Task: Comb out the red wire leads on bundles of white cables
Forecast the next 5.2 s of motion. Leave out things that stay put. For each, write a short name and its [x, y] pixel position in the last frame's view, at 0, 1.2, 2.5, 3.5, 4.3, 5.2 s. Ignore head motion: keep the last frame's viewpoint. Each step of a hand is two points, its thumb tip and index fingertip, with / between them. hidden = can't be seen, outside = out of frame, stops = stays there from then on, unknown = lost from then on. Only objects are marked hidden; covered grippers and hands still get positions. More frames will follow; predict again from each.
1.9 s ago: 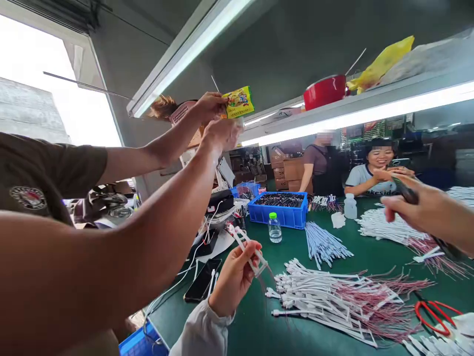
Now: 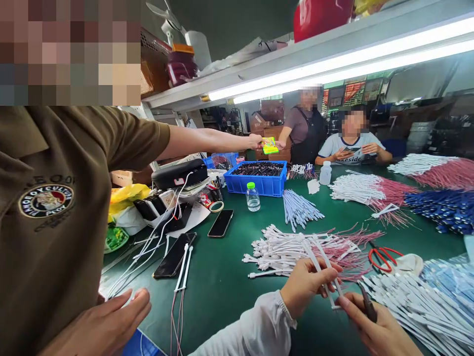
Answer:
dark metal trimming tool: [368, 303] [359, 329] [363, 341] [376, 337] [364, 331] [363, 331]
bundle of white cables with red leads: [326, 271] [319, 292] [320, 297] [301, 296] [309, 286] [308, 284]
left hand: [340, 273]/[343, 272] [315, 258]/[321, 251] [311, 254]/[318, 257] [320, 264]/[330, 285] [331, 282]/[325, 289] [330, 283]/[326, 288]
right hand: [338, 296]/[346, 320] [330, 319]/[347, 352] [328, 317]/[330, 347] [353, 294]/[340, 287] [342, 295]/[331, 282] [341, 296]/[330, 281]

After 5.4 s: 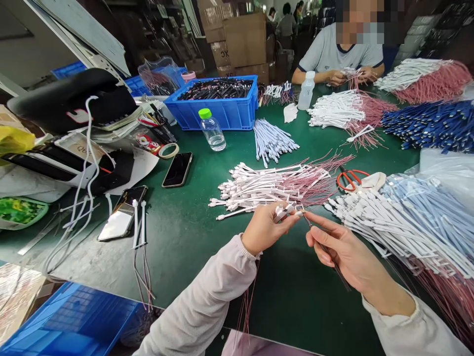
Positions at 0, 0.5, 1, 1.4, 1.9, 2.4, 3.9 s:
dark metal trimming tool: [330, 253] [320, 231] [332, 245] [329, 245] [329, 246] [334, 250] [330, 215]
bundle of white cables with red leads: [277, 220] [272, 231] [272, 231] [272, 232] [270, 243] [271, 243] [278, 241]
right hand: [311, 228]/[302, 213] [317, 221]/[313, 221] [317, 225]/[307, 214] [315, 228]/[303, 211] [315, 227]/[300, 212] [316, 228]/[318, 243] [326, 222]/[317, 211]

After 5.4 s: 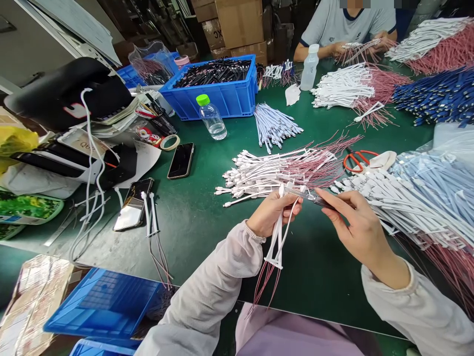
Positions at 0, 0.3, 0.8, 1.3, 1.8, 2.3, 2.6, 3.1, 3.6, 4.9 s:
dark metal trimming tool: [317, 199] [318, 199] [318, 198] [319, 197] [320, 197] [318, 196] [333, 197] [318, 195] [318, 194] [333, 198]
right hand: [327, 210]/[318, 189] [328, 209]/[319, 189] [328, 208]/[320, 188] [329, 208]/[321, 188] [330, 207]/[321, 187] [329, 208]/[322, 188] [335, 204]/[325, 186] [331, 206]/[320, 204] [330, 206]/[319, 204] [335, 203]/[325, 200]

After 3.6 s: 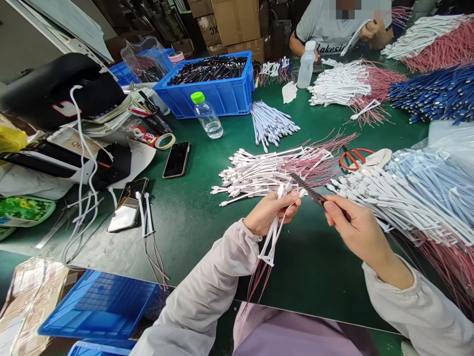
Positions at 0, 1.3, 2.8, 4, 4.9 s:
dark metal trimming tool: [314, 193] [329, 196] hidden [346, 191] [340, 191]
bundle of white cables with red leads: hidden hidden [270, 162] [309, 216] [310, 218]
left hand: [302, 191]/[297, 204] [303, 191]/[305, 202] [277, 169]/[273, 160] [318, 187]/[310, 192] [300, 188]/[306, 185]

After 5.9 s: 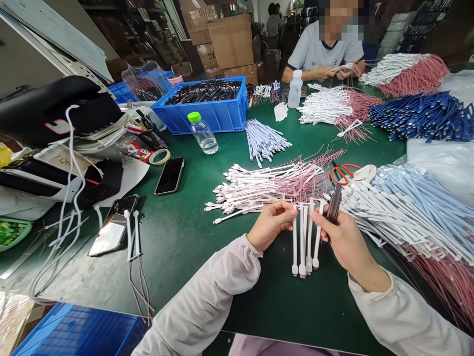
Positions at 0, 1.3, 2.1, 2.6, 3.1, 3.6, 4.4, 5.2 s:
dark metal trimming tool: [334, 207] [351, 198] [353, 201] [332, 207] [335, 207] [321, 216] [313, 227] [309, 235]
bundle of white cables with red leads: [305, 237] [325, 232] [326, 229] [317, 230] [316, 233] [311, 243] [302, 258] [297, 268]
left hand: [300, 212]/[294, 213] [318, 223]/[307, 214] [311, 203]/[303, 209] [310, 206]/[302, 206] [312, 209]/[300, 201] [305, 213]/[305, 207] [288, 188]/[302, 195] [262, 176]/[277, 175]
right hand: [311, 213]/[315, 217] [330, 203]/[339, 210] [333, 203]/[338, 211] [321, 213]/[314, 204] [313, 217]/[322, 218] [312, 220]/[312, 223] [297, 230]/[303, 233] [293, 236]/[299, 241]

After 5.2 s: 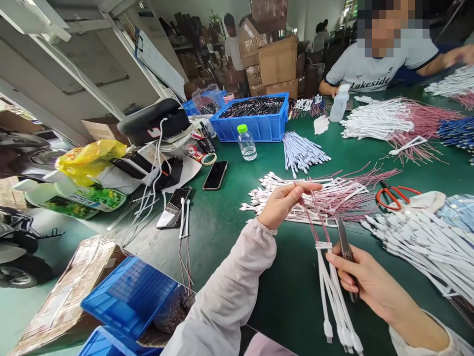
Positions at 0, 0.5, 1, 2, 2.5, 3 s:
dark metal trimming tool: [347, 255] [409, 238] [410, 233] [348, 241] [344, 242] [345, 245]
bundle of white cables with red leads: [332, 284] [384, 232] [294, 185] [322, 230] [315, 230] [317, 232]
left hand: [304, 186]/[318, 187] [366, 234]/[380, 248] [312, 182]/[316, 188] [326, 210]/[333, 205] [321, 206]/[322, 202] [320, 208]/[326, 204]
right hand: [328, 251]/[334, 259] [378, 227]/[377, 231] [393, 225]/[387, 220] [329, 247]/[339, 258] [325, 249]/[336, 261] [326, 251]/[335, 260]

